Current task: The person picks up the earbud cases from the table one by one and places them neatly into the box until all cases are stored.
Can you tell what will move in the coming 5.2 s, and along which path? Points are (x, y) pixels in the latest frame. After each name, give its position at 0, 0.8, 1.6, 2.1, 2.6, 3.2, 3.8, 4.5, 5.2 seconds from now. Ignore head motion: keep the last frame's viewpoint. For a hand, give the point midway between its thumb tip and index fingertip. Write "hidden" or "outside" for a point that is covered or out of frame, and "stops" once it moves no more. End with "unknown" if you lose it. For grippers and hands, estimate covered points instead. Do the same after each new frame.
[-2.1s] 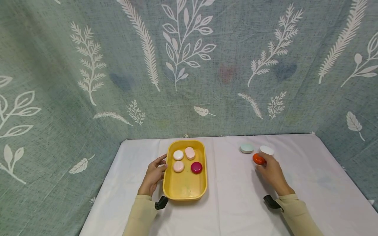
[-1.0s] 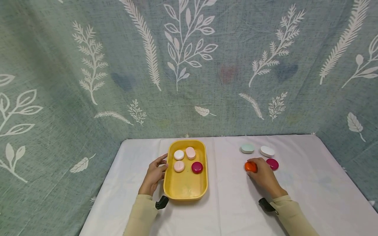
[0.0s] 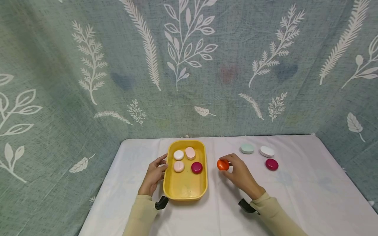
orange round earbud case: (223, 165) (203, 165) (187, 169) (182, 172) (182, 173) (177, 174) (178, 177) stops
right hand: (217, 167) (196, 167) (180, 171) (175, 176) (175, 177) (170, 178) (186, 167) (235, 161) (264, 162)

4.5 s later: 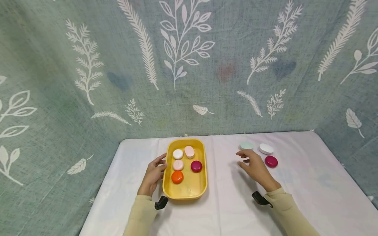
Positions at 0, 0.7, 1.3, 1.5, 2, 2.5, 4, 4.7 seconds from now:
magenta round earbud case: (271, 161) (270, 160) (271, 161) (271, 161) (268, 164) (252, 162) (207, 154) (192, 159)
right hand: (234, 159) (263, 160) (268, 161) (267, 162) (262, 165) (246, 164) (200, 157) (185, 162)

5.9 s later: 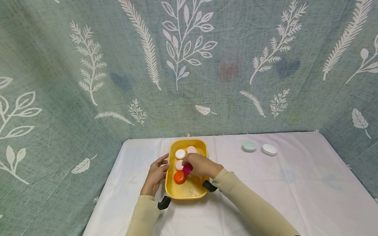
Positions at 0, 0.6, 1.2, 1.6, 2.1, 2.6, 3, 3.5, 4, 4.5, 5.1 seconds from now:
mint green oval earbud case: (249, 147) (249, 147) (249, 147) (249, 147) (249, 147) (249, 147) (248, 147) (242, 151) (226, 151) (206, 157) (190, 167)
right hand: (182, 172) (184, 172) (204, 157) (231, 150) (247, 147) (247, 147) (245, 149) (240, 152) (224, 152) (203, 160) (186, 169)

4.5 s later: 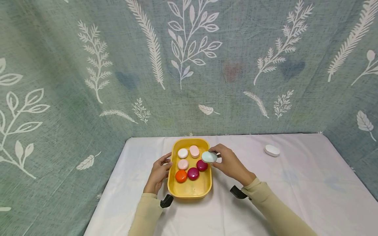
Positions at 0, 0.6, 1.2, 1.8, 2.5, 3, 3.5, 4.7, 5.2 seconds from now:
mint green oval earbud case: (209, 157) (193, 166) (184, 176) (182, 182) (185, 187) stops
white oval earbud case: (272, 150) (272, 150) (272, 150) (272, 150) (272, 150) (272, 150) (273, 149) (241, 151) (222, 155)
right hand: (206, 159) (189, 169) (181, 178) (177, 185) (212, 160) (256, 149) (269, 149) (236, 152) (216, 157)

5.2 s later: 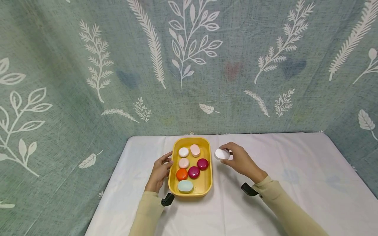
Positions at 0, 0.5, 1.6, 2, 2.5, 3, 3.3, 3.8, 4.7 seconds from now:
white oval earbud case: (223, 154) (211, 158) (200, 175) (199, 178) (199, 181) stops
right hand: (217, 156) (205, 160) (195, 178) (195, 179) (195, 182) (200, 173) (212, 167) (233, 166) (251, 168)

